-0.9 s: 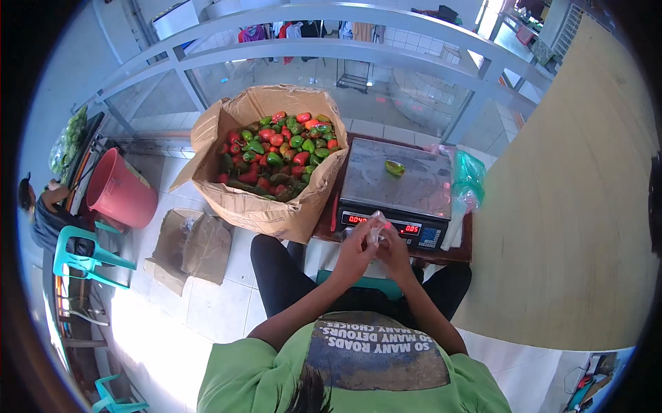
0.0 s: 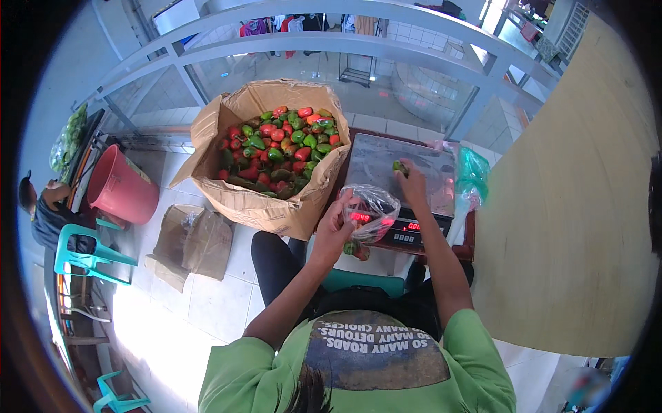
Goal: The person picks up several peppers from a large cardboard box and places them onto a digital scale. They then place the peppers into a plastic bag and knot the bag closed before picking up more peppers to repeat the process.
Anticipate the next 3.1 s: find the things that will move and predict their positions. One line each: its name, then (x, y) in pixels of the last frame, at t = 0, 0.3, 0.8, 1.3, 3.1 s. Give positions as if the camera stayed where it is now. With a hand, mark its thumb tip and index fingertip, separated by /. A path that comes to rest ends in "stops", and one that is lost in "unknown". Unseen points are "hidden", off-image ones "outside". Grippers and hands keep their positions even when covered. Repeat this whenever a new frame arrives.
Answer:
green pepper: (399, 166) (388, 206) hidden hidden hidden
clear plastic bag with peppers: (365, 220) (368, 220) (358, 216) (362, 225) (397, 242)
left hand: (354, 225)/(350, 191) (365, 220)/(361, 188) (358, 217)/(353, 190) (336, 215)/(338, 190) (406, 216)/(407, 212)
right hand: (396, 174)/(399, 159) (391, 208)/(391, 194) (362, 234)/(360, 216) (375, 233)/(380, 226) (414, 217)/(413, 211)

